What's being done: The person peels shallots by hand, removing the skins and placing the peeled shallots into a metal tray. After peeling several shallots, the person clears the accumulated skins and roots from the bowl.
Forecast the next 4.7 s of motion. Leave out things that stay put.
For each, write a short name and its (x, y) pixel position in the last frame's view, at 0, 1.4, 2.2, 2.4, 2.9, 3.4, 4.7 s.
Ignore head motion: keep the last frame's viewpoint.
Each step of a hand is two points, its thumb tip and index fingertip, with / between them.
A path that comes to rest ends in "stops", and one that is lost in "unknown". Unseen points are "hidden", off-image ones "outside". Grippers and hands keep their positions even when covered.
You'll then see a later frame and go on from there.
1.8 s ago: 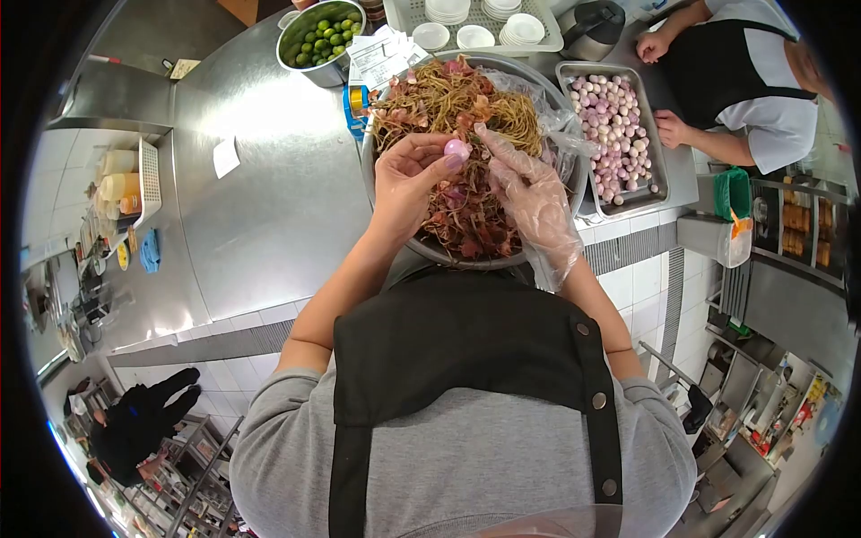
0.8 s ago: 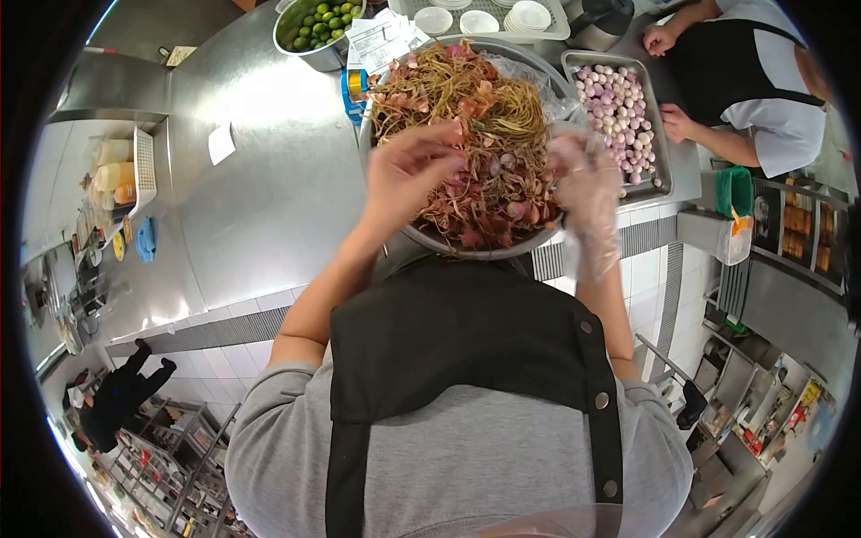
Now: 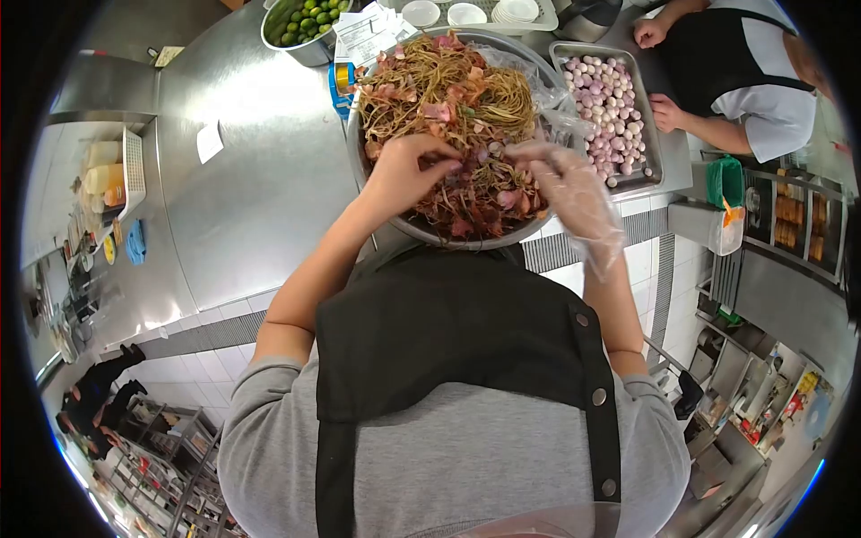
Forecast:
small pale shallot: hidden (442, 145) (442, 130) (446, 128) (443, 132) (453, 135) (448, 139)
small paring knife: hidden (458, 149) (487, 139) (474, 137) (454, 140) hidden (462, 145)
left hand: (455, 168)/(454, 157) (443, 150)/(438, 135) (431, 132)/(441, 112) (440, 136)/(446, 109) (436, 138)/(436, 116) (449, 141)/(446, 124) (444, 146)/(442, 123)
right hand: (537, 159)/(520, 146) (457, 154)/(449, 142) (487, 145)/(470, 129) (478, 152)/(468, 123) (456, 150)/(446, 123) (468, 147)/(454, 122) (467, 161)/(458, 130)

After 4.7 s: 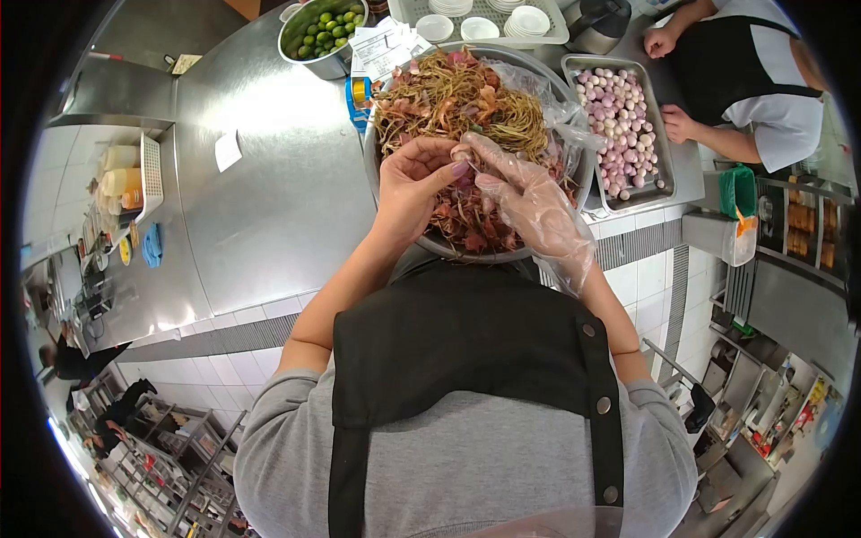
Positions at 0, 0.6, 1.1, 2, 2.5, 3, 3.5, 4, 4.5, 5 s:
small paring knife: (475, 161) (476, 157) (490, 158) hidden hidden hidden (475, 168) (531, 167) (582, 169) hidden
left hand: (458, 161)/(456, 139) (458, 160)/(456, 143) (454, 157)/(459, 135) (458, 165)/(458, 142) (461, 171)/(455, 147) (453, 165)/(450, 143) (459, 169)/(457, 147) (454, 154)/(451, 133) (538, 178)/(561, 132) (471, 162)/(478, 149)
right hand: (480, 177)/(471, 146) (482, 168)/(469, 139) (494, 173)/(488, 138) (492, 172)/(474, 146) (488, 186)/(473, 145) (488, 176)/(471, 144) (477, 180)/(466, 147) (493, 168)/(484, 131) (554, 169)/(553, 167) (662, 153)/(662, 148)

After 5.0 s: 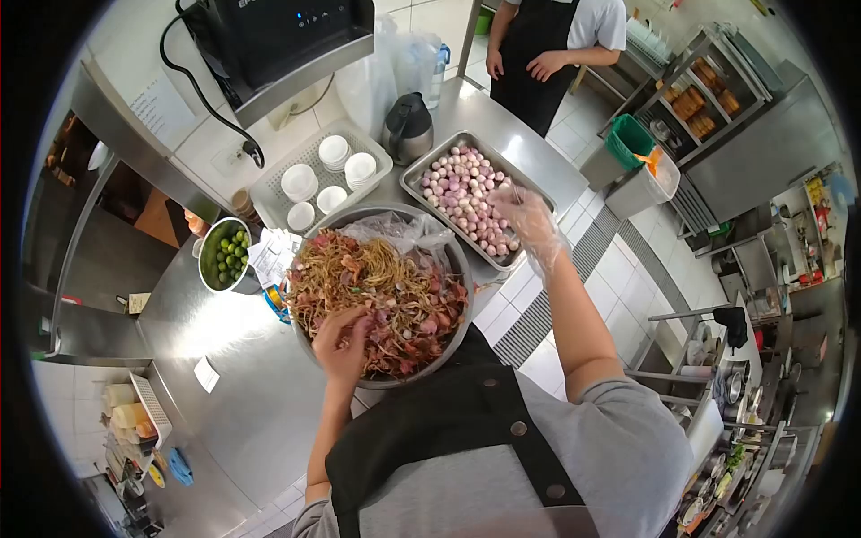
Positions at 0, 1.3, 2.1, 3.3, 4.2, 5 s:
metal tray of peeled shallots: (474, 198) (475, 204) (465, 216) (454, 231) stops
large metal bowl of shallots and skins: (381, 295) (381, 295) (376, 299) (365, 306) stops
left hand: (361, 316)/(359, 305) (300, 326)/(284, 315) (299, 340)/(277, 320) (376, 332)/(375, 316) (367, 326)/(361, 308) (370, 323)/(360, 315)
right hand: (496, 202)/(496, 197) (536, 192)/(530, 184) (481, 213)/(474, 206) (436, 326)/(430, 306) (381, 330)/(362, 303) (378, 321)/(368, 311)

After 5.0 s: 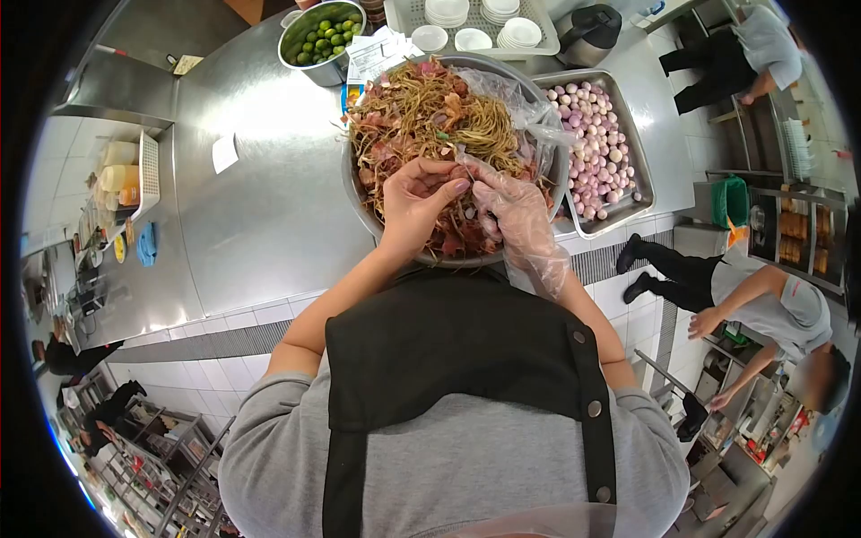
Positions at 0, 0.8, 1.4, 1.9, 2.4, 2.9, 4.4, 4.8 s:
left hand: (462, 180)/(454, 165) (462, 179)/(463, 158) (448, 180)/(449, 157) (446, 179)/(447, 167) (457, 171)/(462, 153) (448, 176)/(451, 151) stops
right hand: (475, 184)/(466, 167) (493, 173)/(481, 157) (473, 198)/(466, 158) (476, 200)/(462, 164) (484, 187)/(474, 156) (490, 182)/(480, 152) (479, 204)/(462, 165) (473, 203)/(460, 166)

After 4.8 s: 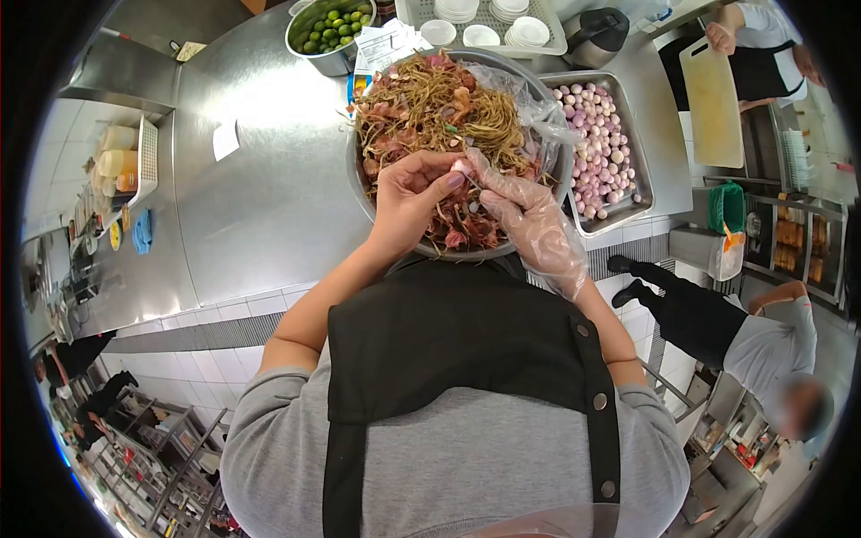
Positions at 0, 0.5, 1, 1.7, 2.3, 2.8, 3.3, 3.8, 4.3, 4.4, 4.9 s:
purple shallot: (461, 168) (467, 173) (459, 167) (457, 168) (456, 164) (446, 153) (487, 186) hidden hidden hidden hidden
left hand: (455, 174)/(461, 156) (461, 173)/(467, 157) (457, 168)/(458, 148) (456, 174)/(456, 147) (457, 165)/(454, 140) (439, 156)/(447, 133) (475, 187)/(473, 161) (456, 181)/(473, 169) (518, 215)/(522, 201) (520, 207)/(525, 189) (459, 181)/(458, 162)
right hand: (484, 196)/(471, 158) (490, 188)/(475, 157) (479, 186)/(468, 156) (488, 192)/(479, 153) (486, 181)/(473, 143) (502, 186)/(491, 162) (486, 196)/(486, 176) (577, 174)/(585, 149) (565, 172)/(558, 159) (571, 173)/(560, 154) (475, 197)/(469, 152)

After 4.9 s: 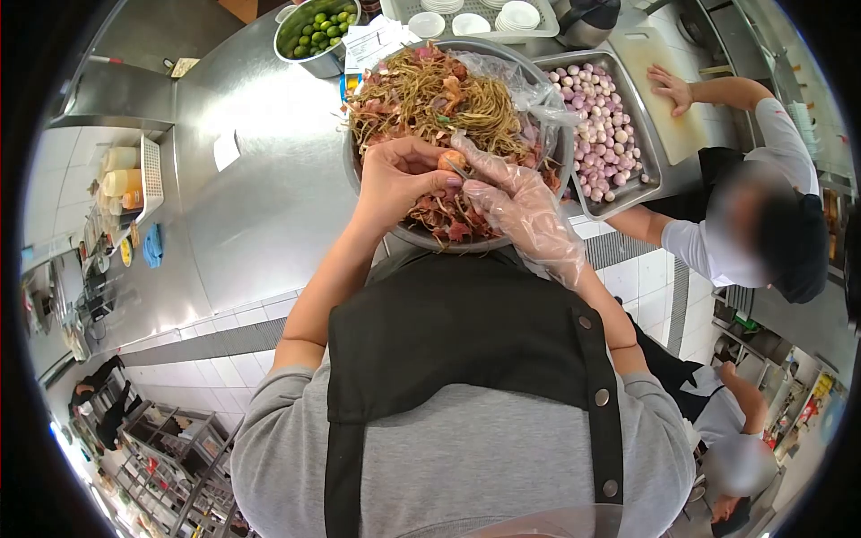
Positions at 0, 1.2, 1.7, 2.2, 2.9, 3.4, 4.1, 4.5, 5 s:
orange-skinned white shallot: (452, 161) (458, 162) (453, 168) (455, 163) (453, 166) (469, 168) (479, 181) (477, 170) (459, 178)
small paring knife: (465, 172) (485, 149) (467, 177) (478, 168) (492, 156) (507, 184) (498, 180) hidden hidden
left hand: (453, 172)/(450, 153) (457, 165)/(454, 142) (452, 178)/(449, 152) (455, 170)/(451, 153) (456, 170)/(456, 147) (467, 172)/(469, 148) (481, 189)/(470, 169) (479, 175)/(477, 150) (461, 181)/(457, 162)
right hand: (468, 186)/(459, 141) (490, 162)/(479, 136) (475, 193)/(460, 148) (474, 182)/(459, 150) (496, 173)/(491, 139) (512, 206)/(504, 167) (501, 197)/(487, 162) (524, 187)/(514, 150) (656, 149)/(664, 142)

